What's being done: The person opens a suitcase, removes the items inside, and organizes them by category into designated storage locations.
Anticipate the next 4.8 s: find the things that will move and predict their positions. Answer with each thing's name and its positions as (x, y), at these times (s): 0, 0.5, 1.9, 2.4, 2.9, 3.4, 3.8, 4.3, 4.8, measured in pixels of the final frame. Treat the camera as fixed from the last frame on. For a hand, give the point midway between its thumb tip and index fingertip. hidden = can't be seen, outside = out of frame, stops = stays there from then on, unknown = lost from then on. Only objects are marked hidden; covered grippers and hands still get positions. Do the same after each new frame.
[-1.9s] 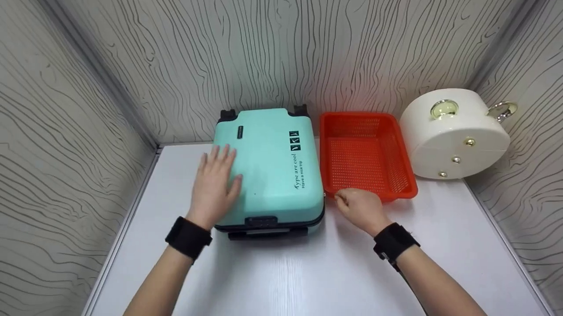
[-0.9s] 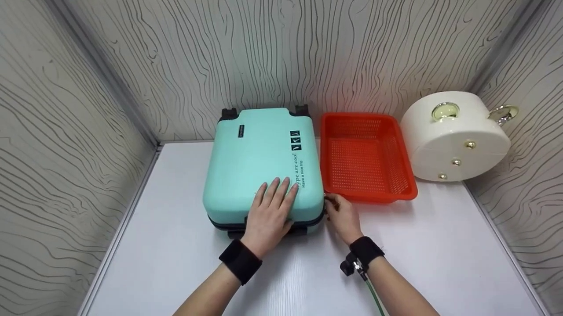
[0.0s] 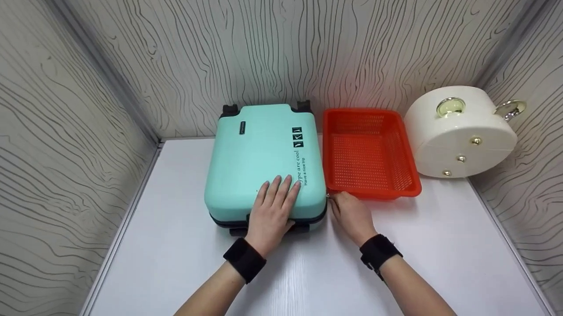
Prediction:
right hand: (337, 207) (336, 215) (328, 237) (329, 238) (327, 241) (319, 242) (306, 244) (287, 246) (280, 246)

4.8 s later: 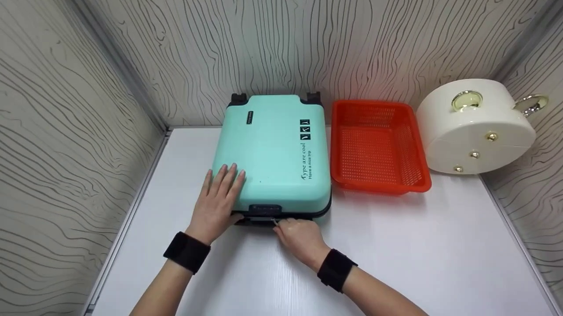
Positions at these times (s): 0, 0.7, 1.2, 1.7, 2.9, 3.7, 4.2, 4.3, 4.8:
mint green suitcase: (272, 159) (272, 158) (273, 159) (273, 159) (273, 159) (262, 159) (250, 163) stops
left hand: (248, 203) (229, 200) (229, 200) (230, 199) (231, 199) (239, 207) (251, 216) (259, 216) (295, 205)
right hand: (285, 237) (283, 237) (268, 238) (245, 239) (296, 189) (299, 176) (306, 164) (310, 157) (313, 142)

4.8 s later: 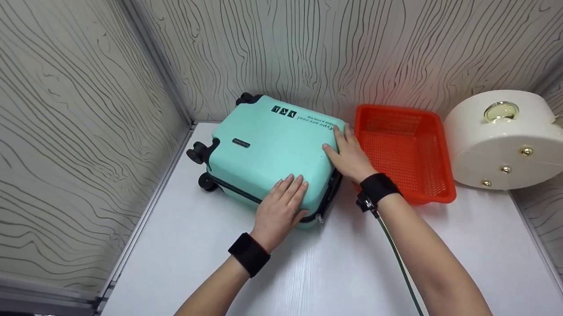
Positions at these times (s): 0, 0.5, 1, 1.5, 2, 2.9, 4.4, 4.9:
mint green suitcase: (274, 157) (284, 152) stops
left hand: (313, 205) (331, 191) (284, 179) unknown
right hand: (336, 143) (342, 151) (354, 213) (349, 214) (349, 220) (325, 232) (313, 185) (314, 184)

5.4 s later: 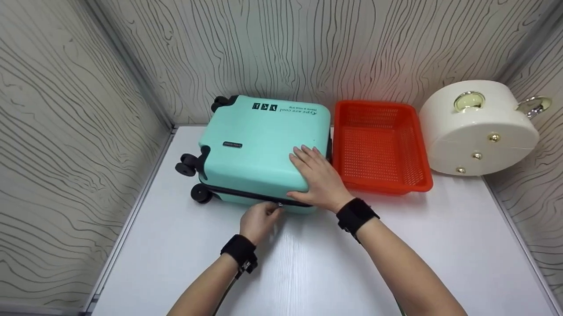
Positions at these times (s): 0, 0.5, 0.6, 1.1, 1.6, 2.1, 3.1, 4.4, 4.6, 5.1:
left hand: (290, 217) (285, 216) (283, 216) (262, 214) (247, 211) (245, 211) (227, 207) (202, 188) (199, 188) (202, 145)

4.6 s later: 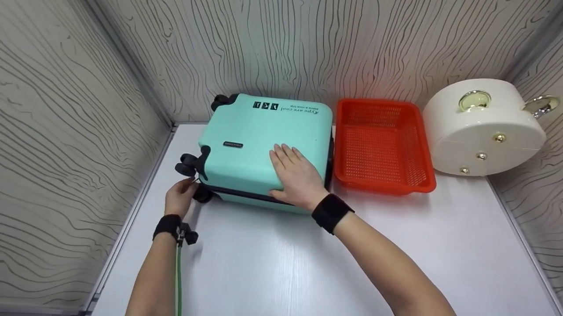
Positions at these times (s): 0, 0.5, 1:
left hand: (199, 187) (202, 145) (226, 139)
right hand: (277, 180) (290, 185) (315, 184)

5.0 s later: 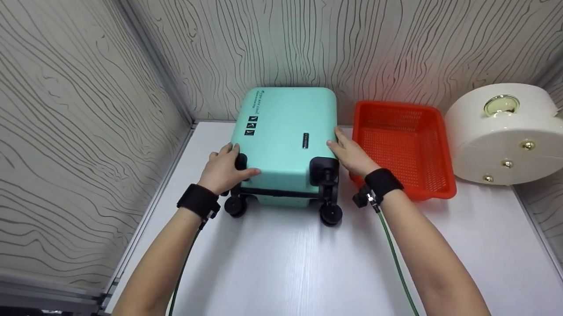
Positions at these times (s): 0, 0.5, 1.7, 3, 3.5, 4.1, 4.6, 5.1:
left hand: (255, 164) (255, 165) (261, 165) (261, 166) (261, 166) (268, 170) (289, 208) (287, 208)
right hand: (340, 143) (346, 199) (325, 216) (287, 220) (306, 167) (316, 152) (315, 151) (308, 158)

